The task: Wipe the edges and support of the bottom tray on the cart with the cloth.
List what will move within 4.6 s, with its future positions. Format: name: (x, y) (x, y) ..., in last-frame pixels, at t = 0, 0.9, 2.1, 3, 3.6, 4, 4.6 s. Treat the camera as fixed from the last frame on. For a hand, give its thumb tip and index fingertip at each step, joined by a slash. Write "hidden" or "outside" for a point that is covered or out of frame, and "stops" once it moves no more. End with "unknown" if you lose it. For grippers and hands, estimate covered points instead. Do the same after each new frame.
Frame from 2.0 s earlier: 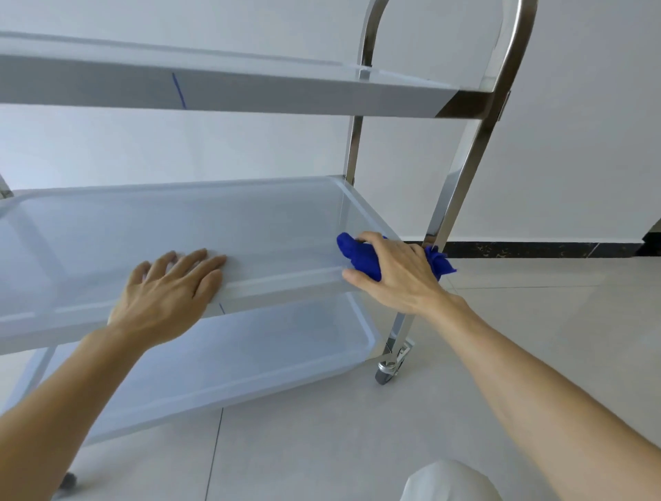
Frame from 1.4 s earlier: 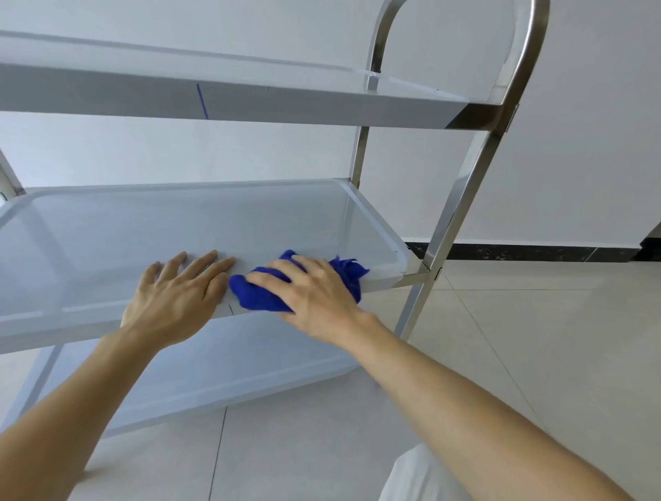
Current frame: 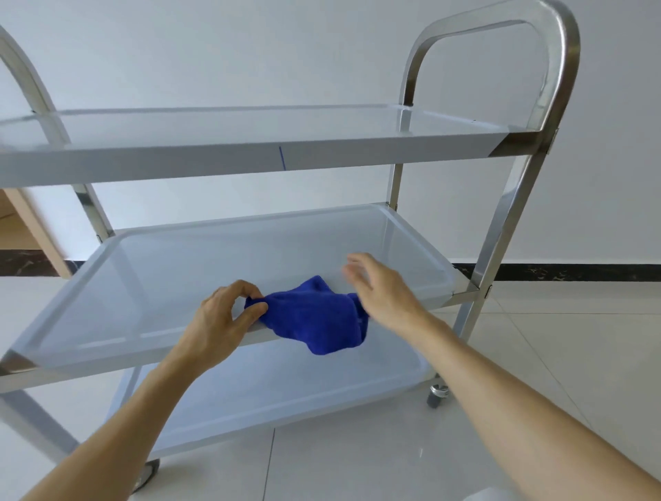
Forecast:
blue cloth: (313, 315) (174, 343) (157, 344) outside (89, 447) (47, 404) outside
left hand: (258, 304)/(262, 305) (197, 360)/(184, 323) (186, 363)/(163, 328) outside (103, 434)/(67, 433) (62, 389)/(21, 396) (106, 458)/(116, 475)
right hand: (343, 272)/(346, 259) (368, 294)/(364, 292) (328, 298)/(325, 287) (248, 294)/(254, 286) (190, 322)/(189, 312) (187, 321)/(188, 312) (202, 336)/(203, 322)

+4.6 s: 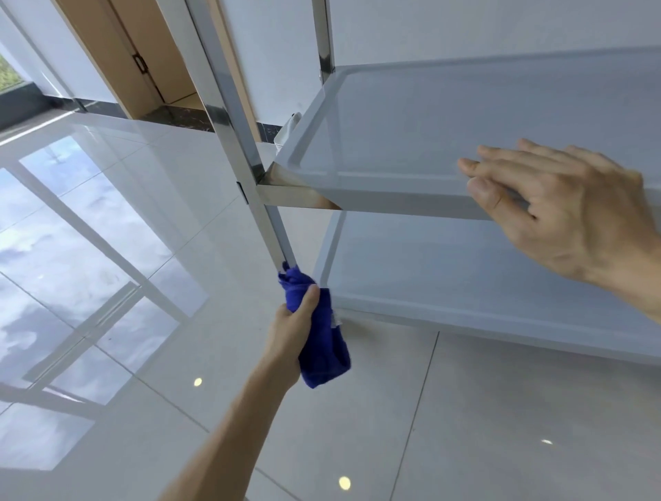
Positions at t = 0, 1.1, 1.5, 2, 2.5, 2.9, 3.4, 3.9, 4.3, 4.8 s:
blue cloth: (318, 331) (348, 309) (310, 300) (392, 314) (412, 323) (486, 332) (500, 335) (499, 335) (609, 348) (659, 358)
left hand: (319, 288)/(323, 306) (284, 242)/(265, 226) (276, 246)/(269, 234) (276, 247)/(267, 235) (274, 255)/(267, 249) (299, 283)/(298, 281) (401, 340)/(413, 307) (432, 348)/(442, 314) (435, 347)/(441, 320) (470, 367)/(490, 325)
right hand: (483, 174)/(464, 164) (328, 308)/(357, 272) (300, 328)/(310, 281) (392, 341)/(391, 297) (421, 347)/(409, 306) (493, 359)/(485, 317) (509, 363)/(498, 317) (501, 364)/(499, 318) (617, 382)/(610, 330) outside

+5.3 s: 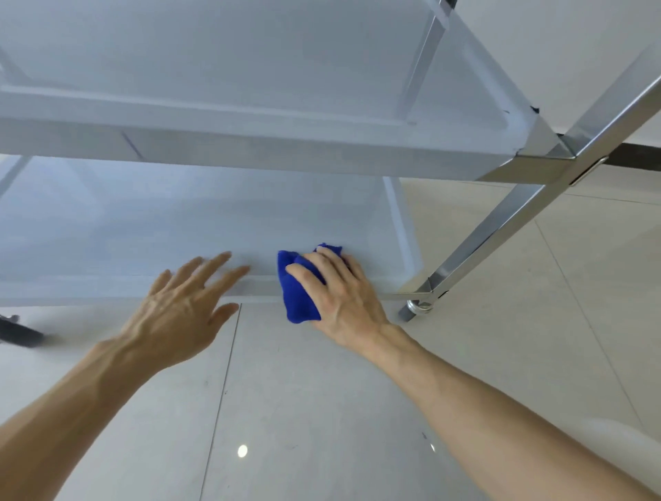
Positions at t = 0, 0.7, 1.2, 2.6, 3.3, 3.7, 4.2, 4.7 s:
blue cloth: (303, 283) (402, 278) (554, 226) (430, 262) (479, 82) hidden hidden (335, 201)
three-tier steel cart: (176, 57) (176, 57) (176, 57) (176, 57) (176, 57) (176, 57) (176, 57) (191, 0)
left hand: (237, 306)/(243, 263) (296, 261)/(308, 228) (531, 127)/(546, 72) (412, 148)/(468, 96) outside unknown
right hand: (319, 308)/(301, 268) (401, 303)/(399, 257) (509, 227)/(583, 197) (408, 269)/(440, 244) (403, 131)/(495, 58) unknown

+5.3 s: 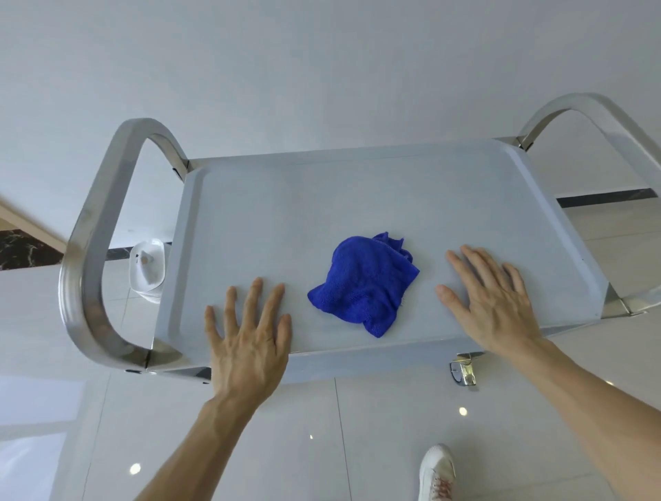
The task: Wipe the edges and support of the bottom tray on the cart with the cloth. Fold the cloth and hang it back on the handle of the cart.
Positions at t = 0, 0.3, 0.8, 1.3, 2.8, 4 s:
blue cloth: (365, 282) (365, 282) (365, 282) (365, 282) (430, 100) outside
three-tier steel cart: (367, 260) (373, 240) (387, 209) (398, 187) (403, 163) (403, 163)
left hand: (282, 321)/(275, 294) (312, 280)/(302, 258) (342, 219)/(328, 204) (345, 191)/(333, 188) (419, 115)/(405, 97) outside
right hand: (444, 287)/(455, 256) (459, 247)/(465, 222) (467, 195)/(471, 178) (464, 175)/(471, 161) (450, 81)/(434, 81) outside

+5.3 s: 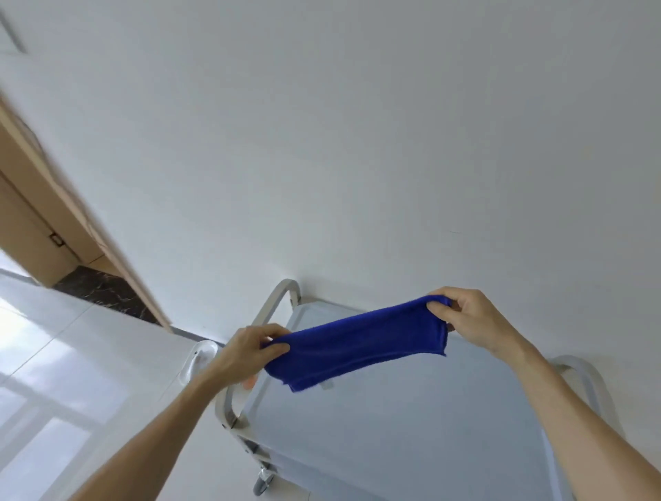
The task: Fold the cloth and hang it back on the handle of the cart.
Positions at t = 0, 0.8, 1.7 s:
blue cloth: (356, 342) (264, 295) (257, 325)
left hand: (281, 346)/(296, 345) (207, 293)/(218, 287) (247, 320)/(257, 308)
right hand: (431, 304)/(419, 305) (317, 310)/(311, 309) (263, 326)/(267, 314)

